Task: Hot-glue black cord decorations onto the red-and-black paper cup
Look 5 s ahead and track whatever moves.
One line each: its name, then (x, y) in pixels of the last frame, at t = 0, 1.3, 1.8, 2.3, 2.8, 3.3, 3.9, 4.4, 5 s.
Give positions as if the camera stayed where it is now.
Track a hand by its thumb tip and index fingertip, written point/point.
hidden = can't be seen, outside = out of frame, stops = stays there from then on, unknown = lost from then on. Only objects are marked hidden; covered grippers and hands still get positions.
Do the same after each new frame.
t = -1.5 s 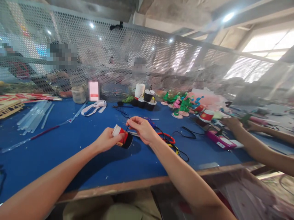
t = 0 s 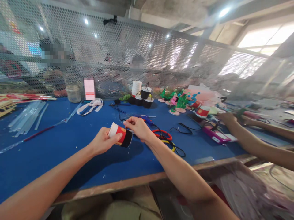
red-and-black paper cup: (121, 135) (119, 135) (117, 127) (114, 132) (115, 133) (115, 132) (113, 133) stops
blue hot glue gun: (146, 120) (146, 120) (146, 120) (146, 120) (143, 119) (142, 119) (138, 116) (132, 127) (132, 128)
black cord: (123, 120) (119, 120) (117, 114) (116, 115) (114, 116) stops
left hand: (124, 136)/(116, 142) (121, 132)/(120, 137) (119, 130)/(117, 135) (118, 123)/(115, 131) (119, 128)/(113, 134) (118, 130)/(110, 136) (115, 127)/(111, 134) stops
right hand: (122, 122)/(125, 124) (119, 126)/(122, 129) (125, 123)/(123, 126) (119, 130)/(117, 125) (132, 111)/(127, 117) (145, 123)/(145, 122) (134, 124)/(134, 122) (132, 133)/(138, 139) (134, 135)/(139, 140)

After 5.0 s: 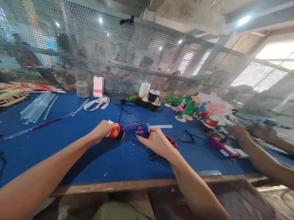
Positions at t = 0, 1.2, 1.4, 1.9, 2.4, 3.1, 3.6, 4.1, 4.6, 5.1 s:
blue hot glue gun: (139, 129) (143, 126) (143, 126) (143, 125) (144, 126) (142, 128) (141, 130) (141, 130) (141, 130) (146, 121)
right hand: (139, 136)/(143, 142) (140, 132)/(144, 138) (140, 132)/(143, 139) (140, 132)/(144, 138) (140, 132)/(144, 139) (140, 135)/(146, 142) (140, 138)/(147, 145) (141, 136)/(148, 143) (140, 137)/(147, 143) (142, 129)/(146, 132)

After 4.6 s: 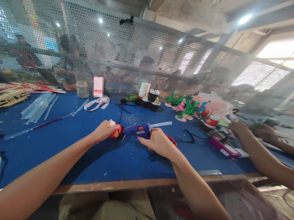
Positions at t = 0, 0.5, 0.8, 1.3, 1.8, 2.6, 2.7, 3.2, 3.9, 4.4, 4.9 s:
red-and-black paper cup: (117, 131) (118, 130) (118, 129) (120, 129) (124, 132) (123, 136) (124, 135) (125, 135) (125, 133) stops
blue hot glue gun: (140, 130) (146, 120) (149, 111) (144, 119) (154, 121) stops
black cord: (121, 115) (120, 114) (120, 113) (120, 114) (123, 113) (133, 120) (133, 120) (132, 119) (129, 118) (128, 116) (127, 116)
left hand: (120, 127)/(112, 131) (121, 126)/(112, 131) (121, 125)/(111, 130) (122, 127)/(111, 132) (125, 133)/(119, 142) (127, 132)/(120, 136) (128, 133)/(119, 137) (127, 135)/(122, 139) (126, 134)/(119, 139) (125, 129)/(118, 136) (125, 129)/(116, 136)
right hand: (140, 137)/(146, 143) (142, 128)/(145, 131) (147, 115)/(150, 120) (146, 118)/(148, 121) (121, 118)/(118, 125) (133, 114)/(134, 119) (132, 115)/(134, 120) (129, 116)/(132, 123) (125, 121)/(130, 126) (125, 121)/(129, 128) (124, 122)/(129, 129)

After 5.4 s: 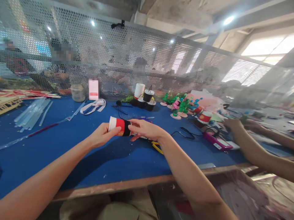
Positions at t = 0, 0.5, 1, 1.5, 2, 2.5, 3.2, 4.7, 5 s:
red-and-black paper cup: (119, 127) (117, 131) (118, 136) (118, 134) (117, 132) (114, 133) stops
blue hot glue gun: (147, 120) (147, 120) (147, 120) (143, 120) (146, 111) (136, 129) (136, 131) (134, 133) (134, 133)
left hand: (123, 129)/(124, 133) (120, 124)/(117, 131) (124, 130)/(116, 137) (121, 130)/(110, 135) (119, 126)/(112, 134) (116, 125)/(110, 132) stops
right hand: (128, 124)/(124, 124) (120, 138)/(120, 125) (121, 126)/(116, 121) (146, 125)/(146, 124) (142, 118)/(143, 120) (134, 135)/(138, 139) (134, 137)/(140, 142) stops

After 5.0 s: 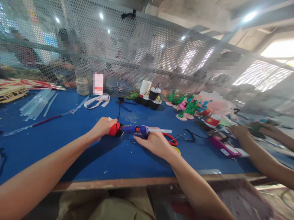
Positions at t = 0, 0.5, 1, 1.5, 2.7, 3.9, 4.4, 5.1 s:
blue hot glue gun: (138, 130) (139, 128) (139, 126) (140, 126) (137, 131) (143, 124) (144, 123) (142, 127)
right hand: (136, 135)/(141, 139) (137, 132)/(141, 136) (136, 131)/(140, 135) (137, 132)/(143, 137) (135, 136)/(140, 141) (138, 130)/(143, 136) (138, 129)/(143, 136) (137, 134)/(144, 140)

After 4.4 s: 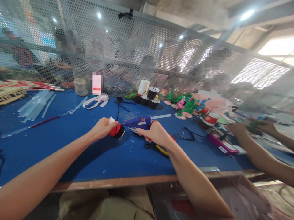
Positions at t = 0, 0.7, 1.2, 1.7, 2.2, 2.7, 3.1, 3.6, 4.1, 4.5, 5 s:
red-and-black paper cup: (117, 129) (115, 129) (115, 128) (116, 129) (116, 129) (118, 125) (120, 127) (121, 130) (123, 133) stops
blue hot glue gun: (141, 123) (138, 127) (135, 131) (138, 124) (136, 121) (146, 109) (151, 121) (151, 121) (151, 121) hidden hidden
black cord: (118, 112) (118, 112) (118, 112) (118, 112) (118, 112) (116, 109) (119, 111) (121, 113) (126, 114) (131, 118) (131, 118)
left hand: (119, 123)/(113, 131) (117, 122)/(111, 128) (117, 122)/(112, 128) (117, 122)/(111, 128) (118, 121)/(111, 128) (119, 122)/(110, 129) (120, 125)/(109, 132) (123, 126)/(114, 134) (126, 127)/(117, 135) (124, 127)/(119, 130) (125, 128)/(118, 132)
right hand: (136, 129)/(142, 136) (136, 133)/(142, 140) (134, 137)/(137, 141) (136, 130)/(141, 133) (134, 127)/(141, 134) (146, 112)/(146, 117) (139, 112)/(141, 117) (124, 115)/(123, 119) (123, 118)/(125, 119) (131, 112)/(133, 115) (131, 112)/(133, 115)

